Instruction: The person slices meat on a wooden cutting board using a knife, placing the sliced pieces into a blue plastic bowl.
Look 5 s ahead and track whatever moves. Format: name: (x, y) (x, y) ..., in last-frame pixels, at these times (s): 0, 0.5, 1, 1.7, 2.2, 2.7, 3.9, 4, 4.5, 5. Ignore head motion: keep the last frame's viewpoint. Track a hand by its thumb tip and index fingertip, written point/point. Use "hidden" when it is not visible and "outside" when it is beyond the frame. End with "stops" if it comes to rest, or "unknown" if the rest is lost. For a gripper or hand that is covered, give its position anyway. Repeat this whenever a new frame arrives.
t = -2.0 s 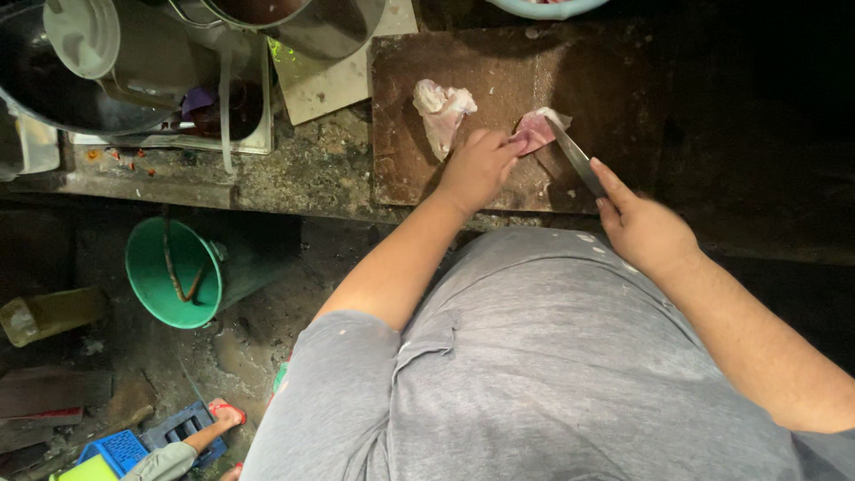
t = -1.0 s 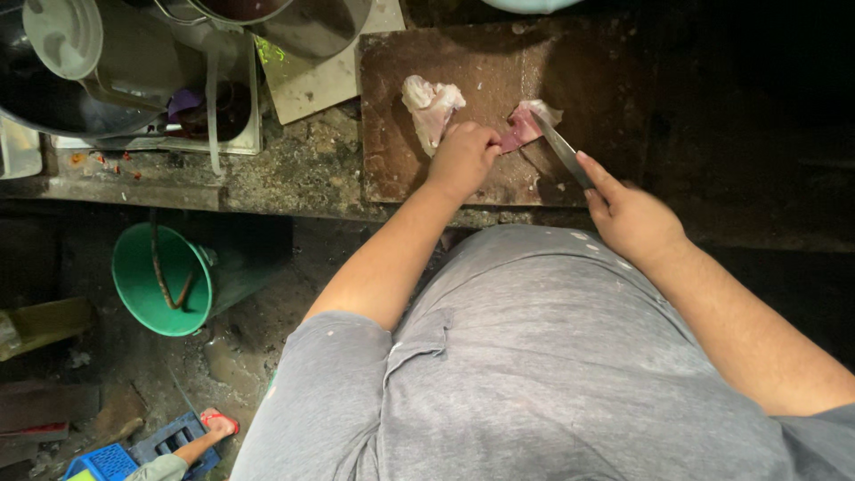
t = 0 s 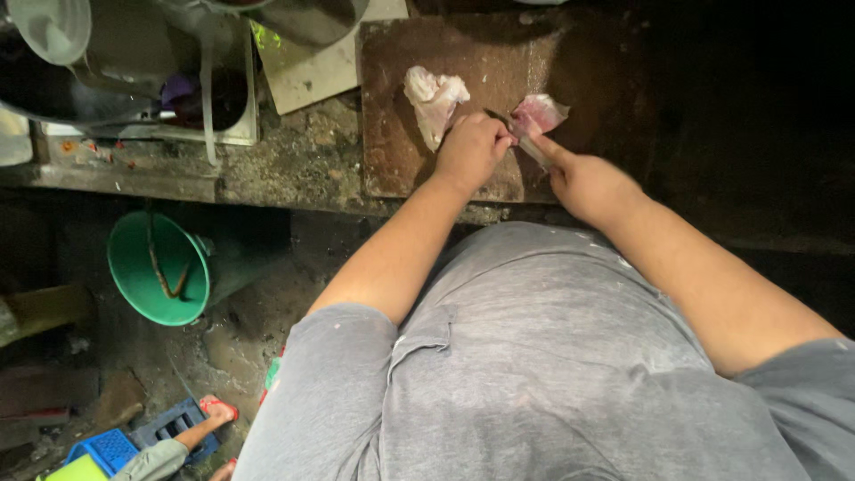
knife with blue handle: (532, 148) (562, 144) (547, 140) (522, 124) (582, 172) (587, 172) (554, 147) (556, 147) (522, 110) (570, 174)
left hand: (507, 140)/(503, 136) (525, 140)/(512, 128) (521, 139)/(511, 137) (518, 133)/(511, 131) (510, 140)/(518, 135) (536, 55)/(529, 32) (515, 127)/(516, 124) (514, 128)/(516, 123) (515, 126)/(514, 123) (516, 123)/(529, 97)
right hand: (556, 173)/(537, 133) (598, 195)/(578, 153) (583, 182)/(562, 142) (558, 162)/(534, 120) (616, 212)/(597, 171) (621, 210)/(604, 169) (583, 188)/(569, 143) (580, 185)/(566, 140) (549, 151)/(535, 104) (598, 210)/(586, 165)

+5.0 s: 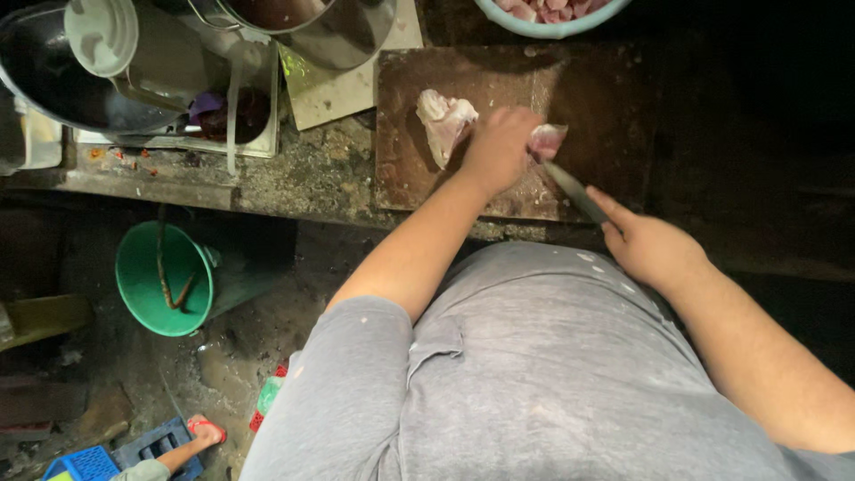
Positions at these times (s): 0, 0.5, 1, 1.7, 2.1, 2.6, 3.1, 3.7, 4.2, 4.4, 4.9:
knife with blue handle: (576, 192) (580, 175) (571, 177) (594, 206) (608, 201) (611, 195) (635, 187) (593, 179) (559, 170) (545, 163) (551, 169)
pink piece of meat: (545, 140) (548, 139) (553, 139) (554, 143) (554, 143) (554, 143) (552, 148) (519, 147) (521, 151) stops
left hand: (524, 143)/(537, 119) (531, 153)/(529, 149) (537, 150)/(533, 147) (513, 138)/(513, 127) (511, 162)/(522, 145) outside (545, 155)/(547, 148) (519, 146)/(514, 124) (512, 154)/(512, 147) (515, 160)/(514, 152) (514, 160)/(517, 148)
right hand: (603, 227)/(591, 184) (601, 214)/(593, 169) (592, 215)/(583, 171) (628, 243)/(609, 199) (627, 237)/(619, 194) (634, 234)/(626, 192) (646, 224)/(659, 199) (602, 213)/(606, 172) (583, 208)/(573, 164) (563, 196)/(550, 151) (576, 200)/(559, 158)

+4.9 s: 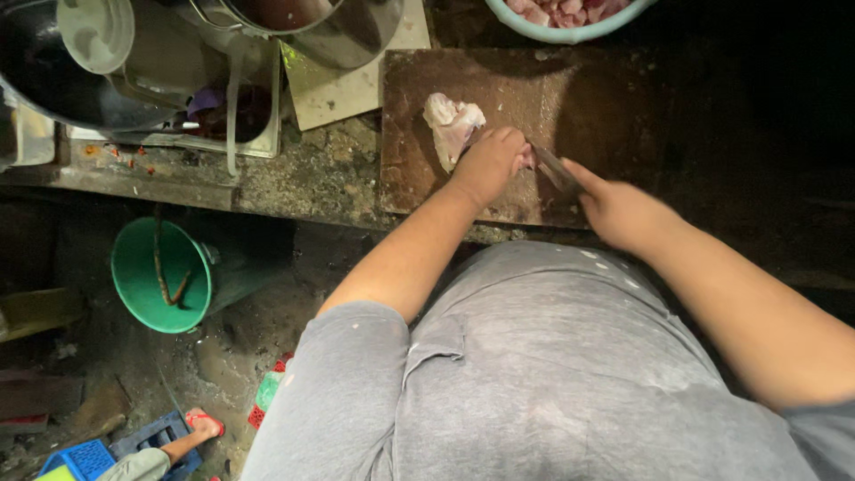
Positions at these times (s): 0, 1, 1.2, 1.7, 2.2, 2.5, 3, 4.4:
small cut meat slices: hidden (542, 143) (542, 143) (542, 143) (545, 138) (548, 127) stops
right hand: (583, 202)/(567, 160) (581, 201)/(594, 198) (582, 204)/(597, 209) (573, 200)/(581, 199) (588, 203)/(598, 209) (594, 201)/(605, 209) (572, 193)/(582, 197) (575, 202)/(588, 208)

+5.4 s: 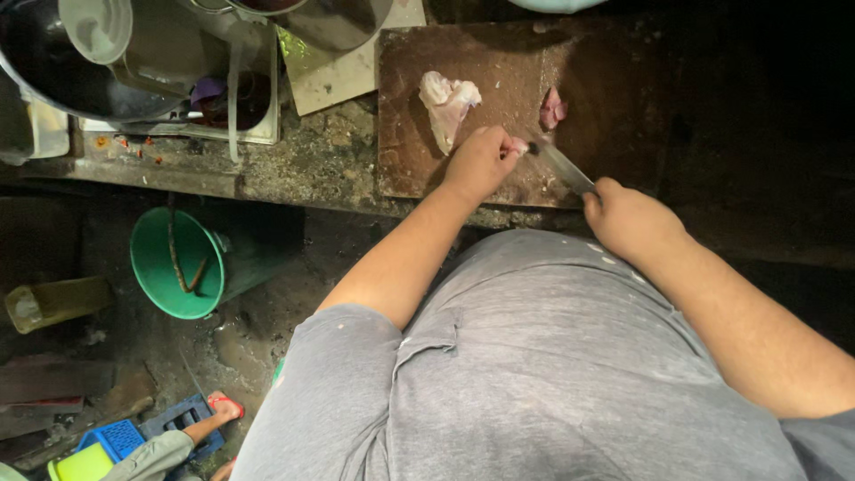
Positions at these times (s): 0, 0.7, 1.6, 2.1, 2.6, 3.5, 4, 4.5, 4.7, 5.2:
knife with blue handle: (566, 168) (514, 138) (644, 160) (634, 174) (594, 145) (569, 134) (562, 142) (558, 152) (557, 151) (539, 150)
pale fatty piece of meat: (448, 107) (448, 107) (448, 107) (448, 107) (475, 114) (527, 129) (528, 128) stops
small cut meat slices: (552, 108) (552, 108) (562, 107) (547, 133) hidden hidden hidden hidden hidden hidden
left hand: (517, 150)/(506, 146) (511, 151)/(501, 147) (569, 153)/(572, 99) (543, 138)/(551, 126) outside (537, 127)/(507, 105) (522, 159)/(501, 117) (530, 156)/(499, 115) (527, 158)/(499, 123) (527, 156)/(497, 130)
right hand: (589, 198)/(603, 203) (548, 171)/(554, 166) (657, 197)/(671, 198) (651, 207)/(665, 204) (608, 185)/(625, 166) (587, 189)/(596, 146) (575, 173)/(588, 170) (563, 174)/(586, 167) (562, 172)/(587, 168) (553, 167)/(579, 160)

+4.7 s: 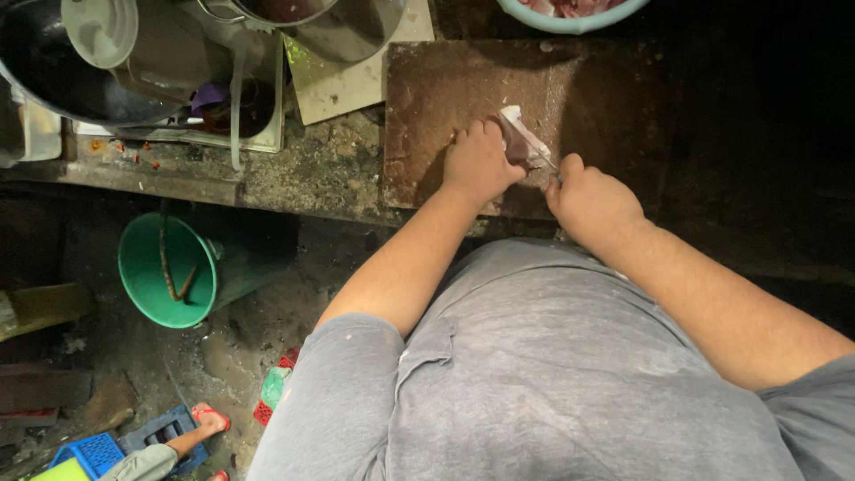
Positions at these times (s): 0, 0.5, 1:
knife with blue handle: (548, 163) (530, 161) (539, 164)

